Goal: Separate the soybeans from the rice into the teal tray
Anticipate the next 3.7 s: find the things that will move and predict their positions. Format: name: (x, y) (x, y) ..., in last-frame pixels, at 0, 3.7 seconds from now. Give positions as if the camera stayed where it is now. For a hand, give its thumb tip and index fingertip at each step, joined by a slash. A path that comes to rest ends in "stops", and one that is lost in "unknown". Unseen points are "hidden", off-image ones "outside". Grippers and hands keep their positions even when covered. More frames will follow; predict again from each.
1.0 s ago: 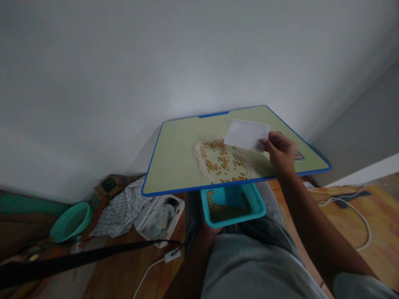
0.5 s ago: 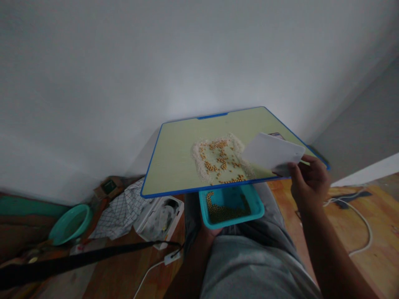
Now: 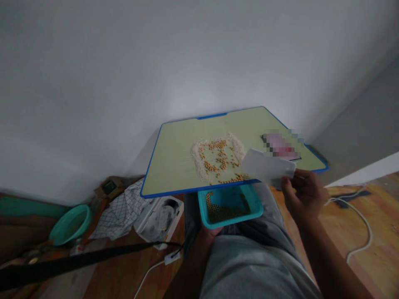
white plastic scraper: (267, 168) (248, 170)
small bunch of soybeans: (233, 179) (223, 181)
right hand: (278, 178)/(285, 174) (262, 182)/(264, 171)

